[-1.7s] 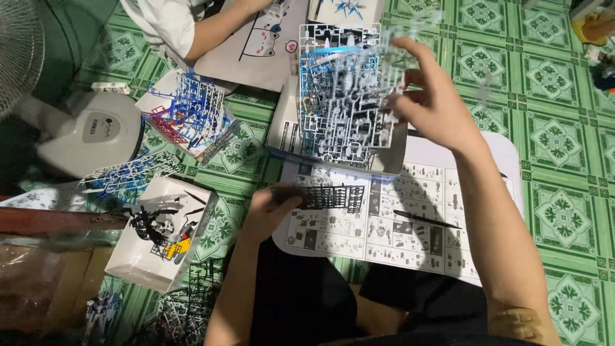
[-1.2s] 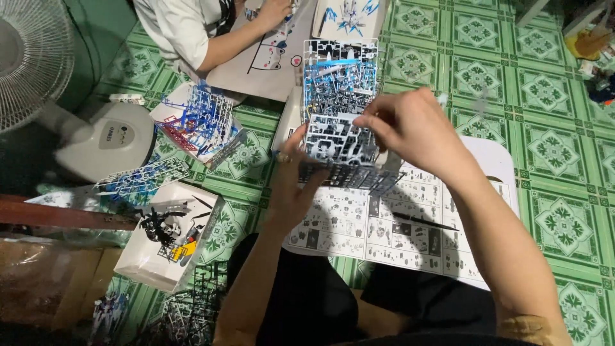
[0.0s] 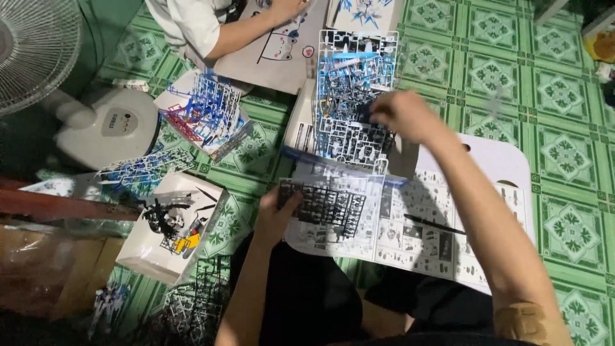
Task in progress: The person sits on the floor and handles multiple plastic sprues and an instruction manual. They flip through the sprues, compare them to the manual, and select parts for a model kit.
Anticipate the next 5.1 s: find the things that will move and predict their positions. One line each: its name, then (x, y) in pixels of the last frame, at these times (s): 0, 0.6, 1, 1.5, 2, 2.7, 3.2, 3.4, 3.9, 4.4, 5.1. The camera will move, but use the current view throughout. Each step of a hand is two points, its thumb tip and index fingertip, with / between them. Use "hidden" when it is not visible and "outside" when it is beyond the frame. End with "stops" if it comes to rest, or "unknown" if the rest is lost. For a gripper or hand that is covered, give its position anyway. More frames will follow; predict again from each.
stack of plastic sprues: (329, 204) (331, 203) (336, 209) (369, 224) (375, 208) (372, 203) (365, 198) (365, 200) (366, 205) (345, 193) (348, 194)
light grey sprue: (354, 144) (347, 141) (355, 130) (376, 146) (386, 180) (386, 197) hidden hidden hidden hidden hidden
left hand: (301, 191)/(296, 206) (308, 190)/(298, 204) (312, 203)/(303, 216) (340, 223)/(343, 213) (343, 198)/(345, 178) (341, 191)/(348, 157) (333, 189)/(337, 159) (326, 184)/(325, 153) (335, 176)/(334, 149) (332, 186)/(329, 160) (349, 204)/(328, 163)
right hand: (375, 121)/(373, 113) (359, 141)/(362, 133) (365, 124)/(353, 107) (389, 138)/(369, 131) (385, 174)/(387, 174) (379, 178)/(366, 178) (372, 167)/(361, 175) (375, 176)/(364, 181) (370, 184)/(358, 167) (347, 219)/(343, 176) (355, 218)/(349, 179)

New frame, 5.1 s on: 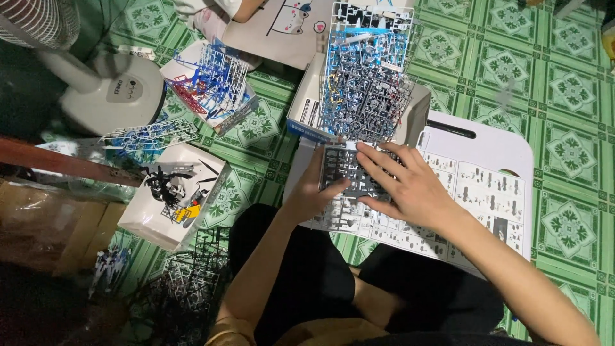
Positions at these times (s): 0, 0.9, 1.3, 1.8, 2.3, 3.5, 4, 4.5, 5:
stack of plastic sprues: (354, 173) (328, 180) (330, 190) (334, 195) (342, 193) (358, 187) (374, 182) (380, 184) (311, 180)
dark grey sprue: (375, 100) (375, 100) (371, 101) (396, 70) (455, 101) (438, 148) (428, 138) (406, 138) hidden
left hand: (354, 183)/(336, 141) (303, 185)/(304, 164) (305, 191)/(303, 168) (310, 196)/(313, 177) (316, 197)/(318, 175) (318, 174)/(321, 144) (341, 176)/(338, 148) (349, 171)/(340, 127) (278, 174)/(272, 146)
right hand: (359, 197)/(356, 157) (429, 99)/(432, 84) (401, 85)/(407, 67) (447, 52)/(422, 21) (461, 51)/(470, 52) (430, 83)/(427, 104) (412, 95)/(423, 119) (401, 99)/(377, 105) (408, 78)/(402, 69)

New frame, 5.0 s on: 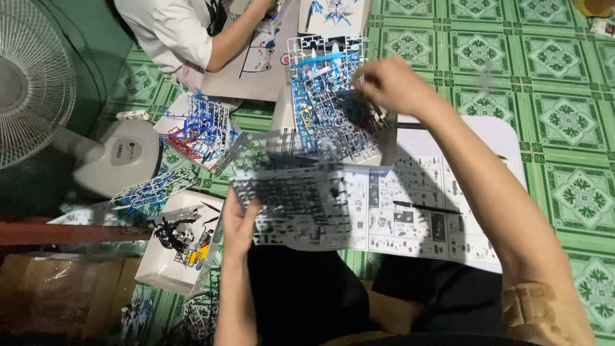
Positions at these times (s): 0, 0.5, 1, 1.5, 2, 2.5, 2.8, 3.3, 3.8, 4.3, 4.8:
stack of plastic sprues: (293, 200) (318, 213) (322, 208) (337, 213) (341, 228) (347, 209) (349, 210) (351, 222) (327, 234) (317, 226) (315, 228)
small grey sprue: (354, 123) (343, 127) (350, 115) (354, 127) (354, 134) (339, 154) (342, 157) (326, 172) hidden hidden hidden
left hand: (260, 201)/(251, 175) (287, 213)/(287, 200) (291, 209)/(293, 192) (297, 223)/(295, 198) (296, 231)/(296, 208) (307, 214)/(310, 199) (308, 211)/(293, 183) (308, 226)/(305, 202) (293, 238)/(286, 212) (285, 230)/(279, 205) (283, 229)/(279, 205)
right hand: (360, 89)/(354, 81) (368, 121)/(372, 104) (382, 107)/(389, 75) (401, 94)/(385, 90) (396, 109)/(394, 107) (375, 137)/(368, 132) (371, 149)/(364, 147) (362, 169)/(353, 171) (358, 122)/(367, 105) (356, 119)/(361, 107) (369, 95)/(365, 89)

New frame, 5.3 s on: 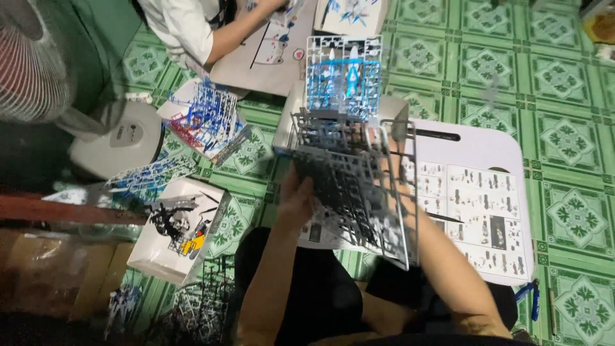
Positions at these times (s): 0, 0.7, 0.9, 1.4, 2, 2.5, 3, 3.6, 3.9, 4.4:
stack of plastic sprues: (354, 190) (347, 211) (357, 211) (355, 220) (306, 226) (305, 229) (324, 243) (356, 257) (363, 275) (366, 274)
dark navy sprue: hidden (349, 132) (349, 132) (349, 132) (349, 132) (346, 127) (361, 115) (391, 170) (409, 159) (419, 165)
left hand: (306, 180)/(308, 160) (306, 207)/(309, 186) (317, 212)/(320, 190) (323, 216)/(308, 188) (281, 237)/(278, 228) (279, 247)/(273, 234) (294, 263)/(290, 242) (316, 275)/(311, 243) (320, 288)/(316, 254) (325, 291)/(323, 254)
right hand: (398, 166)/(390, 144) (396, 188)/(388, 182) (401, 206)/(390, 204) (382, 233)/(383, 219) (370, 166)/(366, 164) (384, 133)/(373, 108) (384, 99)/(382, 96) (384, 127)/(381, 141) (397, 116)/(394, 131) (412, 123)/(405, 132)

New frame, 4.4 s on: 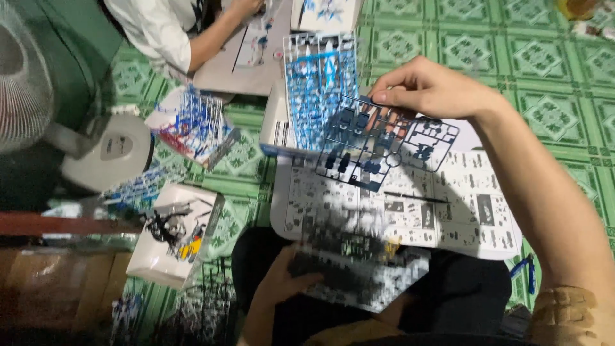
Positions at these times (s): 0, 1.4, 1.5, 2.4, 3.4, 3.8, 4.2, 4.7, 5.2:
stack of plastic sprues: (356, 259) (322, 238) (321, 238) (305, 239) (327, 179) (312, 195) (279, 203) stops
translucent blue sprue: (323, 98) (325, 105) (327, 104) (301, 124) (334, 116) hidden hidden hidden hidden
large white sprue: (319, 46) (319, 46) (319, 46) (319, 46) (319, 46) (319, 46) (319, 46) (316, 90) (318, 81)
left hand: (317, 280)/(312, 245) (291, 248)/(284, 220) (290, 248)/(283, 221) (278, 251)/(268, 227) (298, 204)/(282, 183) (290, 214)/(272, 195) (261, 226)/(251, 208) (254, 231)/(248, 222) (251, 230)/(249, 226)
right hand: (379, 104)/(374, 115) (346, 103)/(362, 102) (348, 103)/(363, 102) (302, 113)/(325, 86) (382, 164)/(374, 152) (357, 191)/(362, 171) (317, 184)/(310, 180) (355, 116)/(363, 116) (307, 133)/(312, 126)

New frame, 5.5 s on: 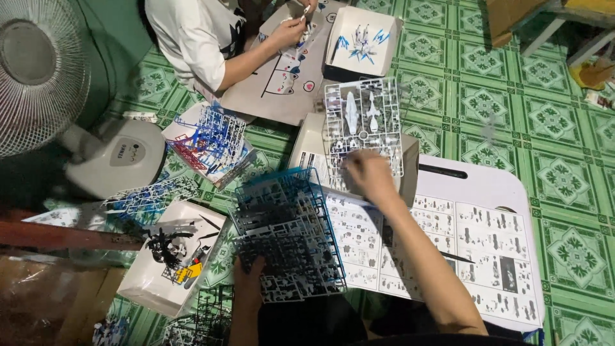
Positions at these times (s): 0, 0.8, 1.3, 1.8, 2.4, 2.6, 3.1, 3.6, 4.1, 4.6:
stack of plastic sprues: (288, 236) (282, 239) (320, 221) (358, 233) (322, 240) (312, 242) (270, 264) (276, 263) (283, 255) (271, 241)
large white sprue: (362, 131) (372, 133) (402, 155) hidden hidden hidden hidden hidden hidden hidden
thin grey sprue: hidden hidden hidden (388, 144) (388, 144) (388, 144) (372, 139) (401, 130) (371, 140) (366, 144)
left hand: (260, 260)/(257, 251) (254, 265)/(253, 254) (293, 251)/(275, 225) (331, 262)/(316, 230) (295, 259)/(270, 226) (279, 257)/(276, 242) (232, 288)/(226, 267) (236, 288)/(233, 263) (245, 281)/(241, 261) (234, 266)/(232, 246)
right hand: (353, 163)/(353, 157) (404, 142)/(406, 132) (437, 185)/(445, 170) (417, 244)/(419, 226) (375, 255)/(377, 235) (367, 253)/(366, 235) (414, 144)/(415, 151) (422, 133)/(417, 128) (348, 156)/(356, 144) (391, 152)/(388, 144)

